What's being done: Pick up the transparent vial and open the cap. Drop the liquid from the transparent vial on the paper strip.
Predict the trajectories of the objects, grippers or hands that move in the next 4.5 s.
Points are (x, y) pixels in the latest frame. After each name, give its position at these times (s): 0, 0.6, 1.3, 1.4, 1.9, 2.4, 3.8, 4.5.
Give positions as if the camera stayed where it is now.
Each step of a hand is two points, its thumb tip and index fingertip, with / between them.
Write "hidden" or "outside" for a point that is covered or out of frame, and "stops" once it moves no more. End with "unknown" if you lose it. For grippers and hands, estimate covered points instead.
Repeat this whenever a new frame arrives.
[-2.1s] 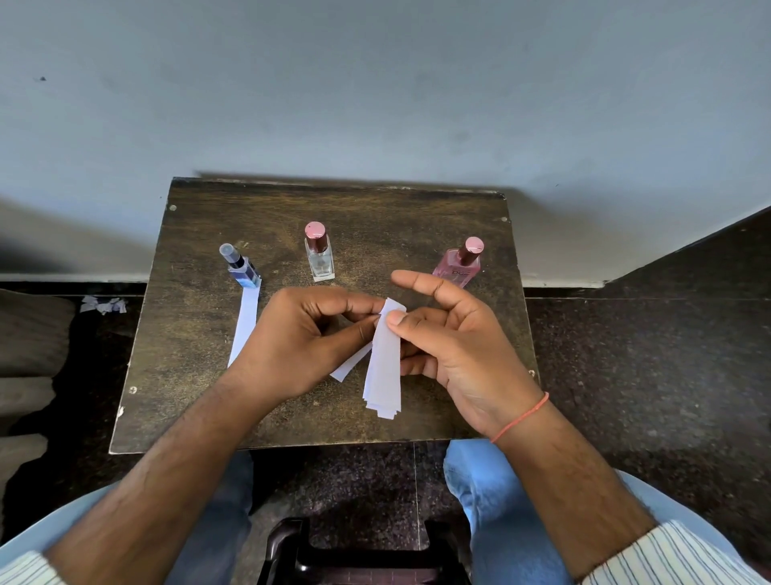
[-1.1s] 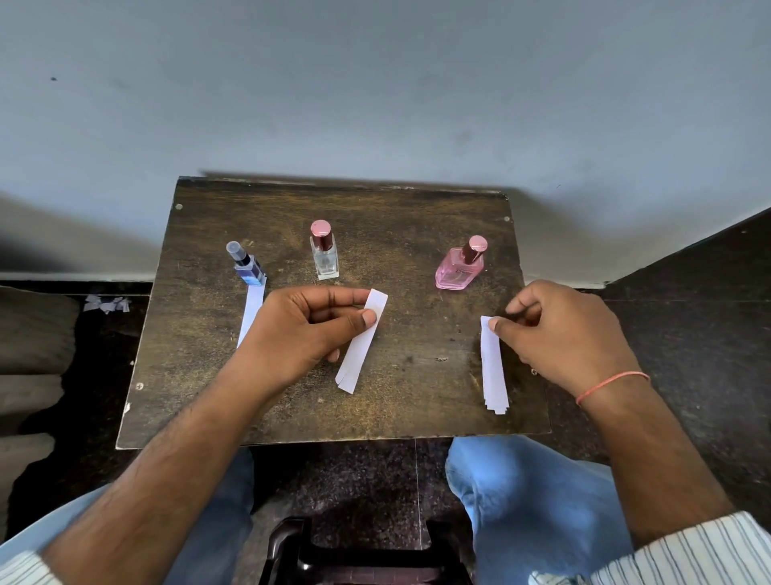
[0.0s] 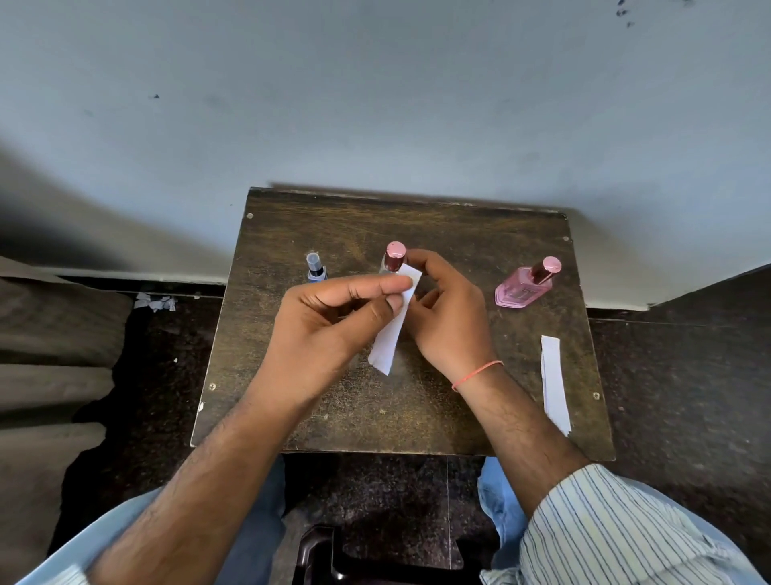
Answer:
white paper strip: (394, 321) (398, 295) (394, 303) (392, 303) (393, 287) (402, 274) (403, 322) (404, 325)
transparent glass vial: (388, 268) (425, 305) (450, 320) (450, 318) (462, 307) (494, 324) (472, 313) (480, 311)
metallic pink cap: (395, 255) (423, 267) (419, 290) (417, 291) (431, 266) stops
left hand: (392, 303)/(402, 281) (423, 275)/(419, 261) (416, 297)/(411, 280) (413, 300)/(407, 280) (394, 293)/(403, 265) (408, 289)/(415, 253) (411, 308)/(416, 279) (413, 310)/(416, 278)
right hand: (391, 290)/(395, 261) (420, 317)/(425, 288) (446, 333)/(455, 306) (447, 332)/(455, 305) (464, 310)/(455, 299) (502, 263)/(473, 323) (445, 280)/(446, 325) (455, 279)/(455, 324)

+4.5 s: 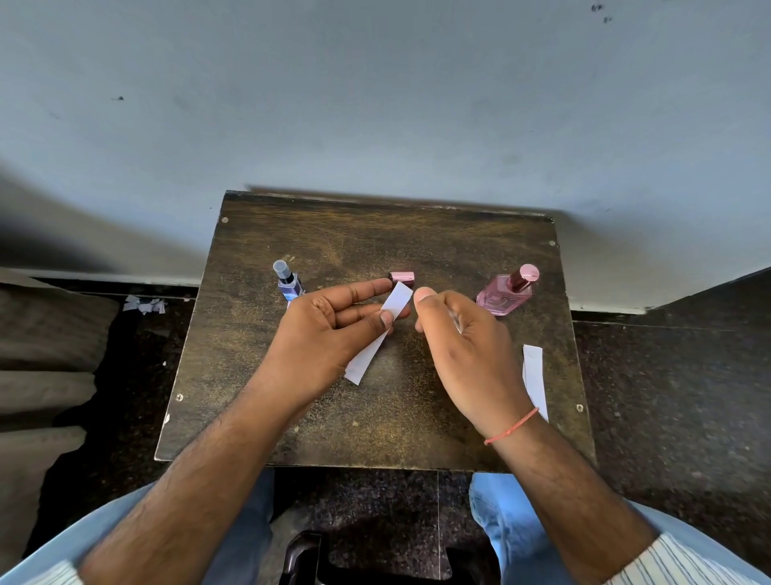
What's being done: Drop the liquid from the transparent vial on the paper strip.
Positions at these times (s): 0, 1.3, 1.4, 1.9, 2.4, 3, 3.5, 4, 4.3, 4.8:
white paper strip: (377, 334) (371, 338) (376, 327) (380, 329) (361, 355) (362, 372) (364, 373) (365, 374) stops
transparent glass vial: (455, 321) (445, 304) (438, 297) (419, 293) (429, 293) (436, 296) (440, 303) stops
left hand: (386, 319)/(391, 285) (381, 322)/(356, 256) (382, 326)/(352, 250) (390, 319)/(354, 256) (341, 352)/(368, 292) (379, 368)/(381, 312) (376, 344)/(354, 351) (379, 339)/(362, 354) (374, 347)/(384, 306) (370, 347)/(375, 339)
right hand: (427, 287)/(429, 334) (409, 296)/(426, 296) (415, 296)/(418, 269) (409, 295)/(402, 268) (416, 295)/(412, 271) (416, 293)/(415, 267) (420, 298)/(419, 271) stops

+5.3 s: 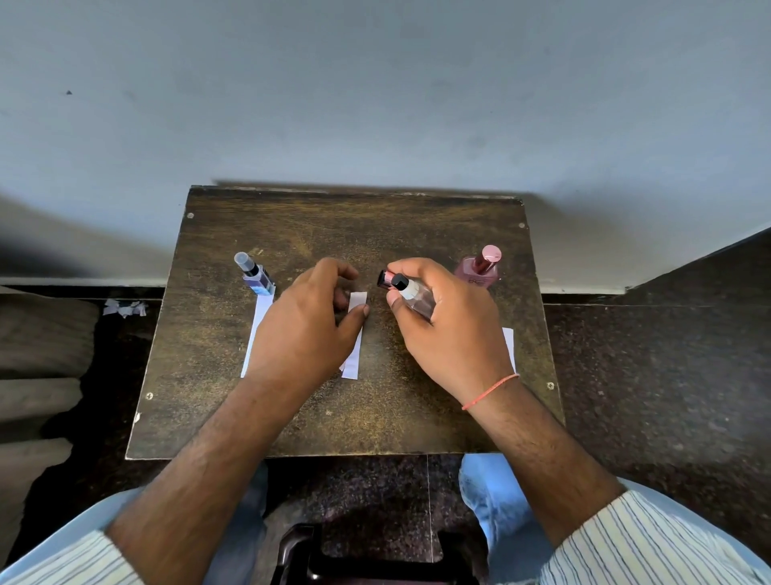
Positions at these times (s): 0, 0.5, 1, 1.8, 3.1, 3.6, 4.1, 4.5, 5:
transparent glass vial: (417, 298) (410, 297) (402, 298) (402, 301) (392, 306) (390, 269) (370, 273) (361, 277) (361, 282)
metallic pink cap: (385, 279) (379, 277) (363, 285) (351, 282) (359, 288) (390, 230) (364, 243) (362, 253) (360, 264)
left hand: (363, 303)/(353, 278) (366, 313)/(354, 301) (348, 286)/(351, 275) (352, 297)/(350, 269) (364, 311)/(358, 260) (344, 319)/(355, 295) (346, 350)/(352, 298) (347, 350)/(353, 299) (352, 350)/(356, 297)
right hand: (395, 293)/(394, 266) (390, 295)/(388, 265) (364, 294)/(364, 274) (362, 297)/(367, 271) (365, 310)/(374, 277) (382, 273)/(384, 256) (366, 281)/(368, 245) (364, 285)/(364, 248) (362, 293)/(363, 257)

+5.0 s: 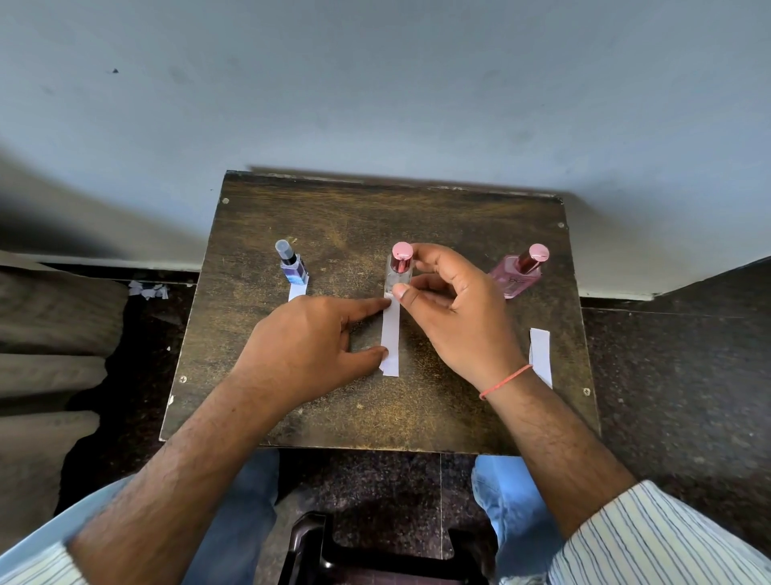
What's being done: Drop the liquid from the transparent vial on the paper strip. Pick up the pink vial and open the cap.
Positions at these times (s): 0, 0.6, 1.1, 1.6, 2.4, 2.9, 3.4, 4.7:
stack of white paper strips: (541, 358) (541, 358) (541, 358) (541, 358) (541, 358) (541, 358) (541, 358) (576, 372)
pink glass vial: (514, 276) (514, 276) (514, 276) (514, 276) (518, 282) (460, 323) (496, 285) (530, 277)
metallic pink cap: (534, 257) (534, 257) (534, 257) (534, 257) (530, 263) (454, 310) (455, 349) hidden
left hand: (386, 345)/(391, 290) (388, 346)/(392, 292) (435, 344)/(432, 337) (449, 346)/(457, 339) (472, 341)/(485, 278) (463, 326)/(465, 285) (460, 363)/(465, 328) (471, 372)/(464, 334)
right hand: (399, 287)/(402, 251) (398, 299)/(415, 241) (439, 368)/(442, 300) (534, 368)/(574, 312) (506, 294)/(519, 260) (463, 325)/(466, 301) (492, 294)/(502, 264) (563, 372)/(580, 318)

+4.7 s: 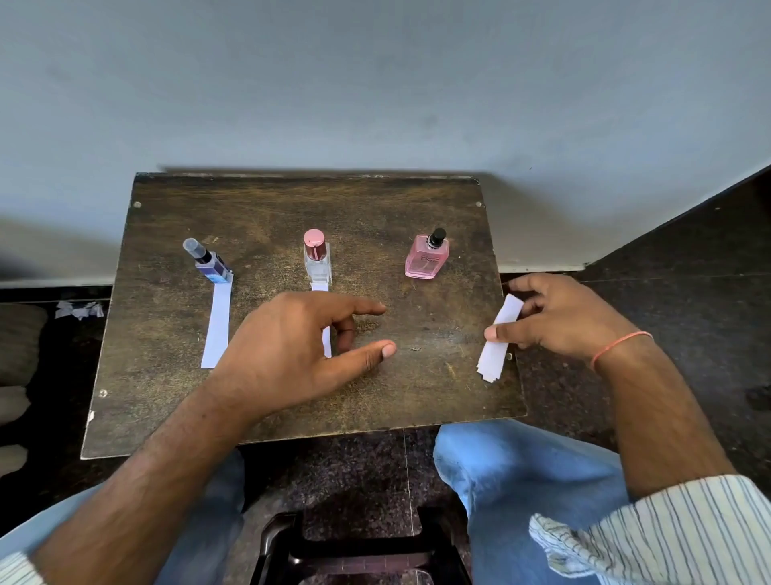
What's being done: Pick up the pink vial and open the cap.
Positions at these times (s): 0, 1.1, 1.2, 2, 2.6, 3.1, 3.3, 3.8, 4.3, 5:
stack of white paper strips: (499, 339) (401, 356) (401, 354) (364, 322) (385, 342) (382, 345) (380, 350) (398, 323) (486, 338) (492, 370)
white paper strip: hidden hidden hidden hidden (365, 309) (356, 327) (352, 334) (347, 318) (363, 320) (370, 326)
left hand: (389, 348)/(384, 313) (375, 347)/(378, 376) (375, 355)/(374, 382) (365, 349)/(359, 354) (365, 323)/(367, 296) (352, 309)/(363, 295) (352, 311)/(361, 297) (344, 292)/(343, 292) (365, 303)/(367, 268) (369, 315)/(380, 300)
right hand: (487, 340)/(503, 289) (407, 350)/(402, 309) (407, 349)/(402, 307) (384, 320)/(377, 293) (375, 320)/(370, 279) (378, 308)/(374, 267) (375, 311)/(373, 264) (403, 292)/(402, 241) (475, 312)/(478, 303) (418, 269)/(432, 235)

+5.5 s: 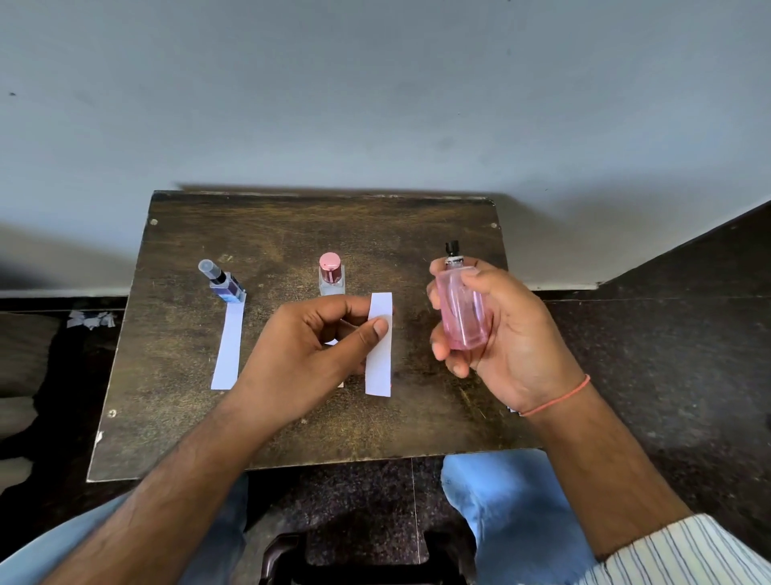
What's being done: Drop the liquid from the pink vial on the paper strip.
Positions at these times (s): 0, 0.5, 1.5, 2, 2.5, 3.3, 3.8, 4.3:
pink glass vial: (461, 305) (448, 319) (463, 315) (462, 316) (464, 315) (473, 316) (473, 306) (470, 305)
white paper strip: (379, 344) (391, 339) (386, 324) (388, 327) (388, 329) (418, 332) (448, 329) (449, 328)
left hand: (378, 326)/(388, 316) (388, 338)/(401, 299) (384, 330)/(388, 278) (388, 333)/(391, 279) (388, 334)/(394, 279) (388, 340)/(388, 286) (395, 408)/(392, 343) (387, 395)/(391, 364)
right hand: (462, 279)/(429, 272) (406, 318)/(427, 293) (429, 282)/(427, 272) (432, 284)/(428, 267) (435, 284)/(418, 272) (429, 309)/(432, 315) (453, 303)/(474, 317) (452, 303)/(473, 320)

